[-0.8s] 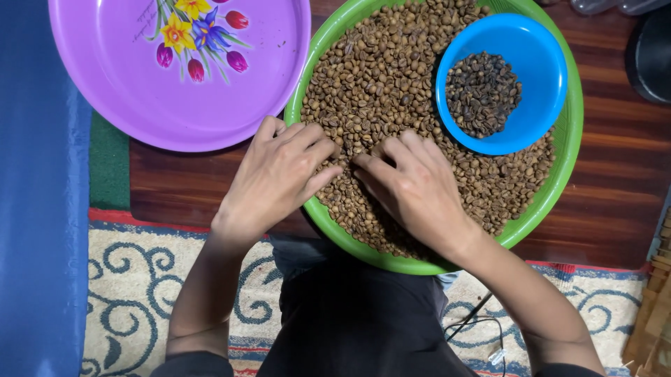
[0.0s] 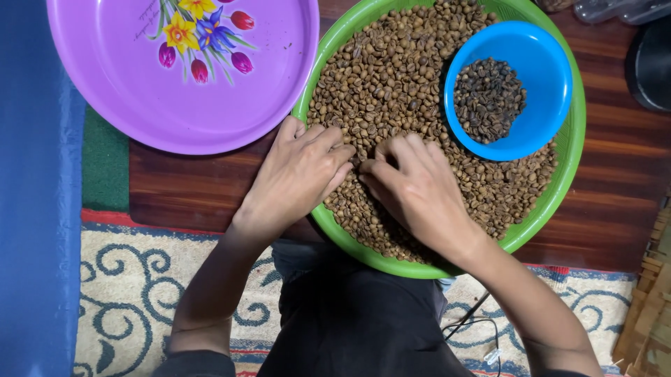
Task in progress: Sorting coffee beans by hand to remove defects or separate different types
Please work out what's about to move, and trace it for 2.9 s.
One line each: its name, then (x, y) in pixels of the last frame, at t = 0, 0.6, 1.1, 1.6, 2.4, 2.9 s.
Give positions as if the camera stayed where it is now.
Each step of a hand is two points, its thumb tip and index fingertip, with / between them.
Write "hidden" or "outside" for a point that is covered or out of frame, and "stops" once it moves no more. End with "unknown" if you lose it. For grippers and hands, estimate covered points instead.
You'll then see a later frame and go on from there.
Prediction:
small brown coffee bean: hidden (415, 182) (438, 181) (435, 179) (488, 117) (488, 114)
left hand: (349, 161)/(345, 157) (377, 178)/(380, 162) (421, 175)/(431, 159) (427, 189)/(426, 181) (357, 172)/(357, 163) (356, 174)/(354, 167)
right hand: (363, 179)/(369, 165) (413, 194)/(419, 171) (444, 188)/(443, 174) (436, 192)/(443, 174) (487, 124)/(497, 114) (489, 129)/(497, 112)

